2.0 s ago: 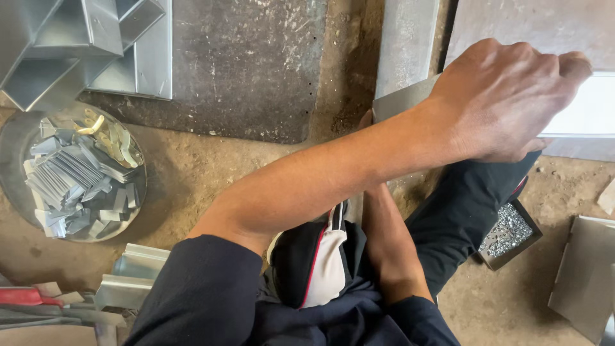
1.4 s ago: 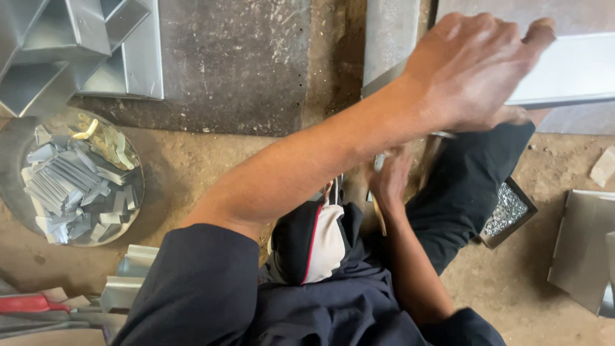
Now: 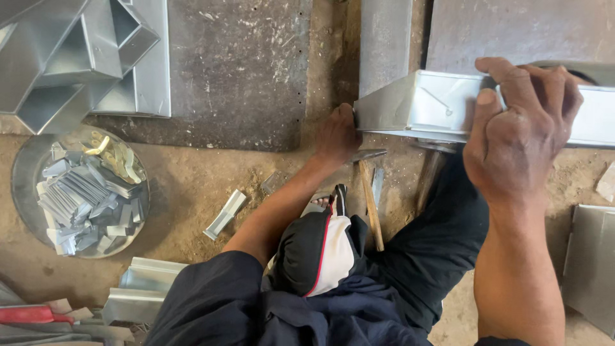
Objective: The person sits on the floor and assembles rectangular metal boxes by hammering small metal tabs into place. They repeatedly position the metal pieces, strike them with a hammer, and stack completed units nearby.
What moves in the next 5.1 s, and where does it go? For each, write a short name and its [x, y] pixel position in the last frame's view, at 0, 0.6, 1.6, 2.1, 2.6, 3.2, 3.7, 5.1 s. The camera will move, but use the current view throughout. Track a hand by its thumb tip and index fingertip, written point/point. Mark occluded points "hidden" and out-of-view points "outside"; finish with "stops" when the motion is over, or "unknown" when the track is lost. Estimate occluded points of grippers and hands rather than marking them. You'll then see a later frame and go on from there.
square sheet-metal box: [476, 108] [508, 108] [502, 89] [483, 92] [483, 96] [484, 95] [487, 90] [490, 91]
hammer with light wooden handle: [367, 187] [367, 187] [400, 161] [389, 154] [390, 156] [417, 176] [393, 155] [401, 170]
right hand: [497, 107]/[486, 100] [448, 165]/[442, 173] [399, 181]/[394, 198] [390, 178]/[388, 196] [389, 178]/[386, 194] [402, 189]/[393, 203] [385, 183]/[386, 199] [386, 188]/[381, 212]

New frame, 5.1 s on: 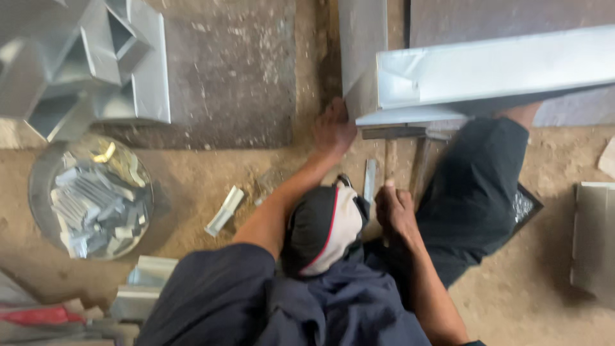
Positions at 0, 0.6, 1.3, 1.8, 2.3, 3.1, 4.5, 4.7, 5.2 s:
square sheet-metal box: [476, 77] [444, 39] [384, 24] [377, 42] [369, 46] [387, 86] [368, 70] stops
square sheet-metal box: hidden hidden outside outside outside outside [230, 24] stops
hammer with light wooden handle: [390, 156] [354, 161] stops
short dark steel punch: hidden hidden [302, 170] [302, 170] [302, 170] [302, 170] [302, 170] [309, 168] [294, 153]
left hand: [349, 113]/[341, 106] [343, 109]/[341, 108] [315, 73]/[332, 54] [378, 107]/[371, 104] outside [290, 58]/[290, 55] [275, 154]/[272, 153] [315, 175]/[304, 161] [288, 148]/[296, 150]
right hand: [381, 176]/[378, 201] [384, 106]/[403, 99] [379, 84]/[403, 81] [408, 111]/[403, 116] [458, 158]/[452, 154] [403, 145]/[397, 138] [500, 199]/[500, 191] [485, 196]/[489, 189] [508, 200]/[508, 196]

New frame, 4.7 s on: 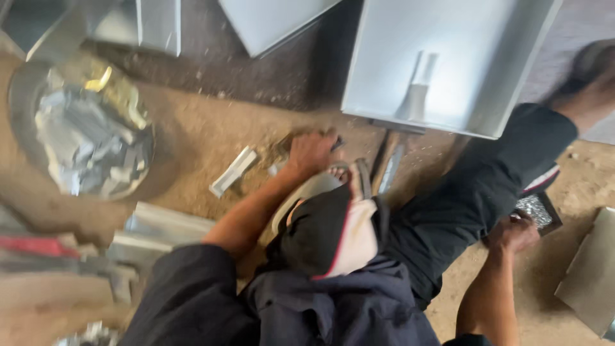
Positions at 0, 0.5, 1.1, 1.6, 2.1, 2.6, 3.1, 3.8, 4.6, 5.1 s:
square sheet-metal box: [447, 60] [447, 60] [462, 26] [488, 10] [449, 24] stops
hammer with light wooden handle: [388, 151] [388, 151] [388, 151] [388, 151] [388, 151] [388, 151] [412, 156] [519, 108] [514, 116] [582, 128]
short dark steel punch: [334, 144] [326, 131] [392, 110] [430, 60] [399, 120] [427, 85] [460, 44] [441, 63] [446, 71] [445, 65]
left hand: [339, 154]/[329, 134] [320, 123]/[329, 127] [382, 102]/[384, 105] [441, 69]/[419, 63] [398, 115]/[397, 112] [406, 128]/[404, 111] [452, 61]/[463, 45] [433, 75]/[436, 67] [439, 73]/[448, 73] [436, 69]/[442, 66]
right hand: [514, 208]/[520, 202] [541, 220]/[542, 216] [403, 130]/[403, 127] [434, 74]/[445, 70] [457, 114]/[456, 101] [459, 120]/[456, 108] [391, 162]/[388, 170] [472, 149]/[471, 168] [464, 148]/[456, 168] [482, 161]/[471, 175]

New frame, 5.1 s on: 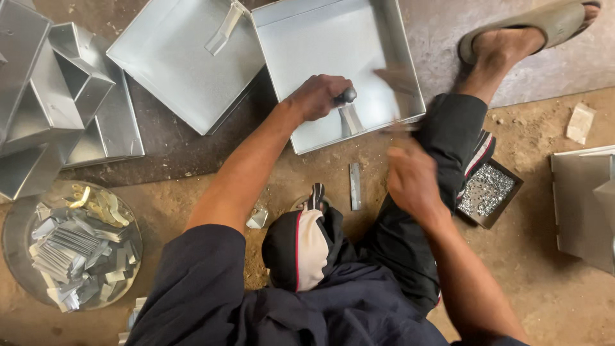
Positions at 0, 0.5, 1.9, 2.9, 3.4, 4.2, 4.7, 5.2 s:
square sheet-metal box: [336, 65] [336, 65] [341, 64] [390, 93] [351, 2] [334, 87] stops
hammer with light wooden handle: [398, 111] [384, 119] [346, 161] stops
short dark steel punch: [346, 95] [347, 94] [268, 180] stops
left hand: [345, 100]/[348, 96] [342, 98]/[346, 94] [283, 79]/[263, 66] [312, 92]/[329, 83] [275, 31]/[282, 32] [176, 162]/[175, 159] [43, 315]/[41, 316] [132, 243]/[115, 246]
right hand: [388, 155]/[394, 170] [390, 146]/[396, 165] [390, 107]/[393, 98] [460, 141]/[446, 147] [440, 107]/[452, 78] [365, 190]/[364, 178] [383, 170]/[389, 169] [395, 181]/[402, 179]

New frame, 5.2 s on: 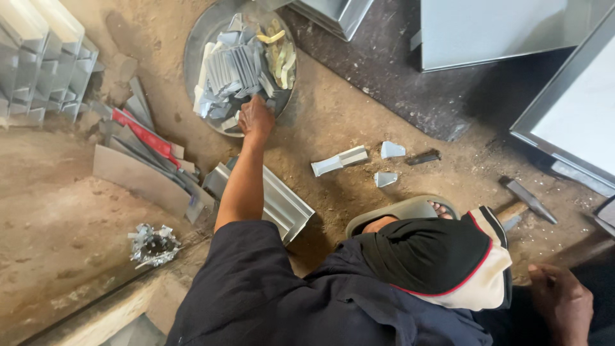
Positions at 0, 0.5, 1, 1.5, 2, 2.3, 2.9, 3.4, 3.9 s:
small flat metal tab: hidden [271, 108] [477, 179] [482, 190] [481, 197] [487, 202] [495, 214] [478, 212] [475, 221]
small flat metal tab: hidden hidden hidden hidden hidden [476, 167] [499, 159] stops
left hand: [275, 109]/[263, 100] [275, 110]/[271, 103] [484, 196]/[497, 166] [474, 189]/[483, 183] [471, 197]/[477, 192] [461, 169]/[475, 157] [475, 188]/[492, 164] [483, 216]/[484, 211] [463, 224]/[479, 214]
right hand: [534, 267]/[541, 270] [530, 259]/[537, 261] [490, 181]/[471, 178] [493, 199]/[474, 200] [489, 200]/[472, 199] [496, 203]/[476, 203] [512, 198]/[488, 203] [481, 227]/[484, 220] [471, 232]/[476, 223]

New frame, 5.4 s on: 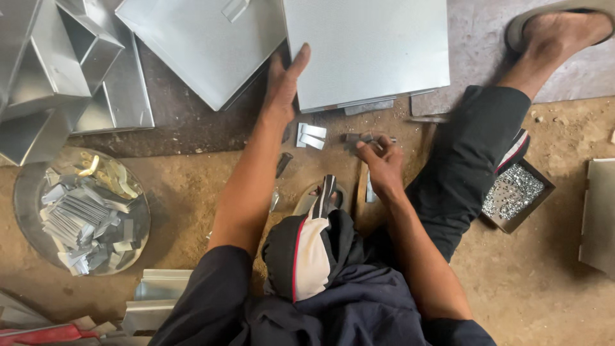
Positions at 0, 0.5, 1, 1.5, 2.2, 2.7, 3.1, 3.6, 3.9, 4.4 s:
square sheet-metal box: [370, 46] [348, 50] [351, 56] [348, 56] [347, 55] [364, 38] [376, 26] stops
hammer with dark handle: [428, 130] [428, 130] [428, 130] [428, 130] [428, 130] [428, 130] [430, 139] [401, 129] [380, 117] [383, 116]
small flat metal tab: [373, 145] [348, 127] [343, 125] [339, 122] [349, 112] [356, 105] [361, 103] stops
left hand: [306, 51]/[290, 45] [301, 78]/[295, 73] [301, 79]/[299, 74] [300, 76]/[296, 71] [300, 80]/[296, 73] [316, 45]/[313, 43] [336, 58]/[311, 27] [338, 113]/[359, 102] [343, 118]/[360, 101] [339, 113]/[357, 99]
right hand: [359, 142]/[361, 134] [344, 128]/[355, 120] [330, 116]/[339, 111] [332, 116]/[334, 102] [329, 113]/[330, 122] [354, 103]/[353, 118] [422, 152]/[431, 155] [393, 155]/[386, 173] [383, 145]/[380, 154] [380, 143]/[378, 152]

